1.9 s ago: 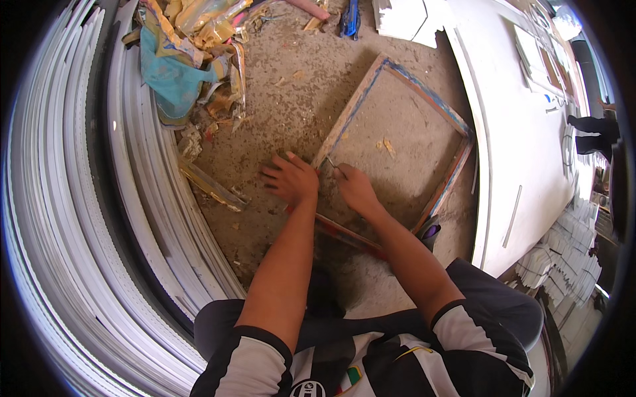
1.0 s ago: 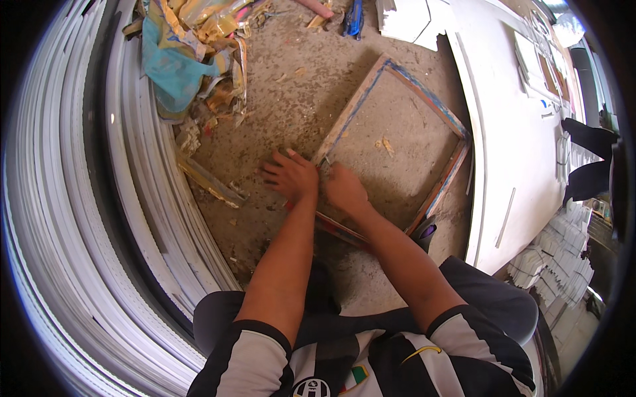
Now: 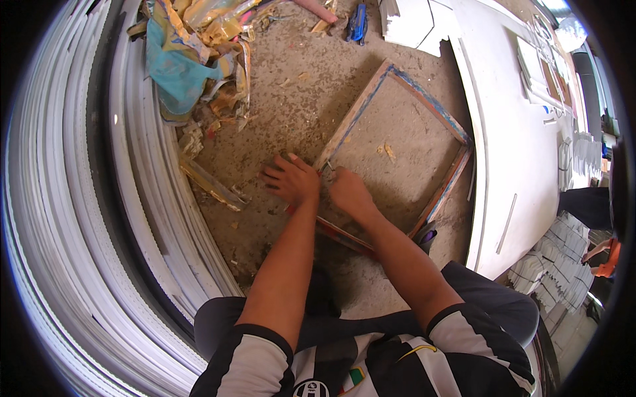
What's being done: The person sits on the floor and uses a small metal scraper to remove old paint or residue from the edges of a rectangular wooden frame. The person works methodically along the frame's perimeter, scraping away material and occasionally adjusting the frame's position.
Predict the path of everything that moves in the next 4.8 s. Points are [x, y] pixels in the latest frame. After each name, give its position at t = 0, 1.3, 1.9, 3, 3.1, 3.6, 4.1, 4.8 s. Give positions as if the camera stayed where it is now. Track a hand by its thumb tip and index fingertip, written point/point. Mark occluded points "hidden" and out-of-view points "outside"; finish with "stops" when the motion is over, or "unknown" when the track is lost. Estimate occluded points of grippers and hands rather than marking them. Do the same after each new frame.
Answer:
screwdriver-like metal scraper: [335, 173] [340, 192] [333, 177] [331, 180] [330, 180] [326, 178] [329, 178] [331, 179]

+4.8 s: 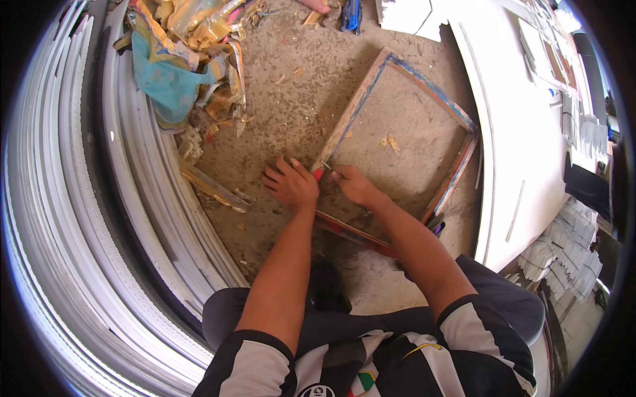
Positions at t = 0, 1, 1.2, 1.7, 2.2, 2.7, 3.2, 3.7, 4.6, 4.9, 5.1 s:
screwdriver-like metal scraper: [335, 174] [334, 179] [332, 176] [333, 178] [329, 179] [331, 179] [329, 177] [316, 175] [330, 177] stops
right hand: [334, 174]/[333, 179] [336, 182]/[340, 185] [334, 181]/[337, 180] [333, 184]/[337, 185] [328, 191]/[333, 190] [335, 186]/[337, 186] [333, 190]/[334, 189] [317, 180]/[320, 181] [333, 189]/[335, 192] stops

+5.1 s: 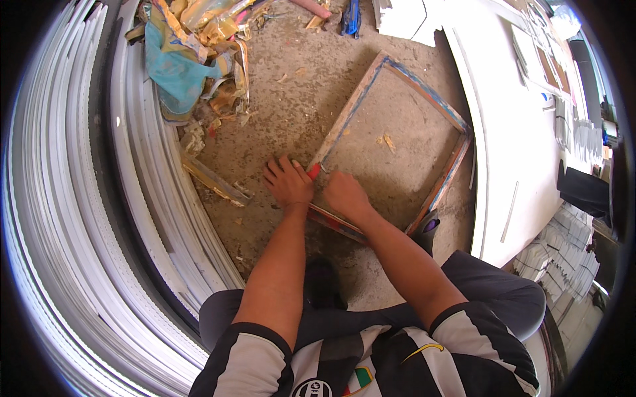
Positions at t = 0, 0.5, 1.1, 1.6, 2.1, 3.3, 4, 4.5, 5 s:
screwdriver-like metal scraper: [327, 174] [325, 177] [329, 176] [325, 173] [326, 175] [326, 174] [330, 175] [348, 189] [320, 177]
right hand: [332, 187]/[335, 188] [324, 187]/[325, 188] [332, 189]/[335, 187] [327, 186]/[330, 187] [326, 178]/[329, 183] [329, 182]/[332, 184] [331, 176]/[333, 175] [329, 166]/[333, 176] [321, 181]/[324, 185]

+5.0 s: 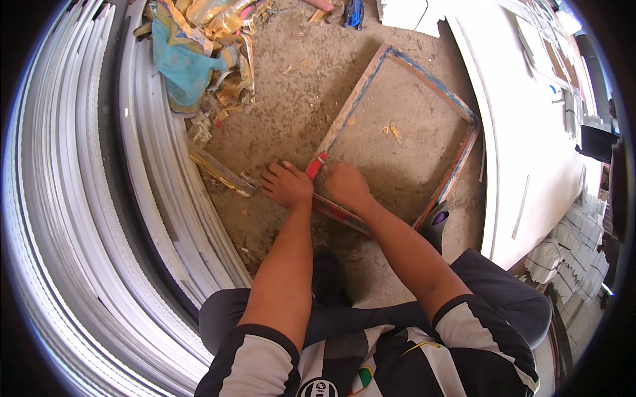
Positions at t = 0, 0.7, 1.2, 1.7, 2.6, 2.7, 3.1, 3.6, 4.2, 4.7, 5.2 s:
screwdriver-like metal scraper: [327, 167] [328, 169] [324, 169] [325, 171] [324, 170] [323, 169] [323, 171] [324, 170] [335, 162] [323, 175] [319, 179]
right hand: [327, 171]/[331, 176] [330, 174]/[335, 178] [321, 180]/[327, 181] [326, 179]/[329, 182] [327, 176]/[327, 176] [325, 175]/[327, 178] [326, 176]/[328, 179] [324, 172]/[329, 177] [335, 169]/[339, 169] [324, 187]/[330, 186] [323, 186]/[325, 188]

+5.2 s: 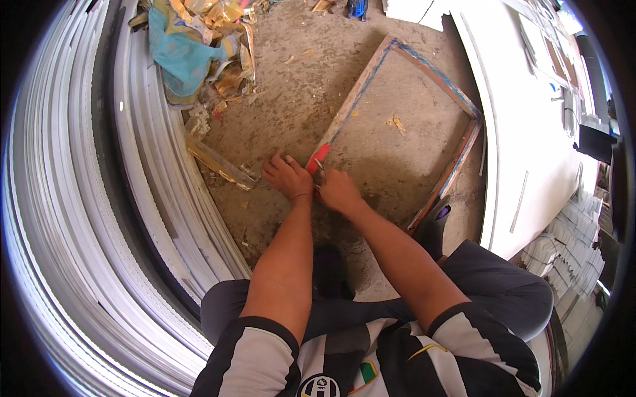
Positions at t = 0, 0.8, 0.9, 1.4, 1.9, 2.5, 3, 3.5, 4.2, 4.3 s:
paint-stained rectangular wooden frame: [387, 138] [387, 136] [387, 137] [389, 133] [393, 135] [400, 136] [399, 141] [396, 126] stops
screwdriver-like metal scraper: [321, 171] [324, 167] [325, 169] [325, 176] [320, 180] [366, 150] [443, 169] [454, 138] [356, 128] [351, 138]
left hand: [289, 157]/[279, 152] [289, 158]/[279, 152] [289, 158]/[279, 152] [292, 163]/[279, 155] [291, 163]/[279, 156] [288, 147]/[277, 151] [310, 158]/[295, 164] [327, 171]/[310, 173] [319, 179]/[305, 180] [307, 182]/[294, 184]
right hand: [325, 178]/[327, 180] [319, 184]/[330, 184] [319, 184]/[328, 184] [326, 186]/[329, 189] [322, 189]/[323, 190] [362, 156]/[372, 150] [436, 174]/[445, 174] [448, 141]/[455, 141] [358, 139]/[359, 121] [351, 145]/[350, 129]

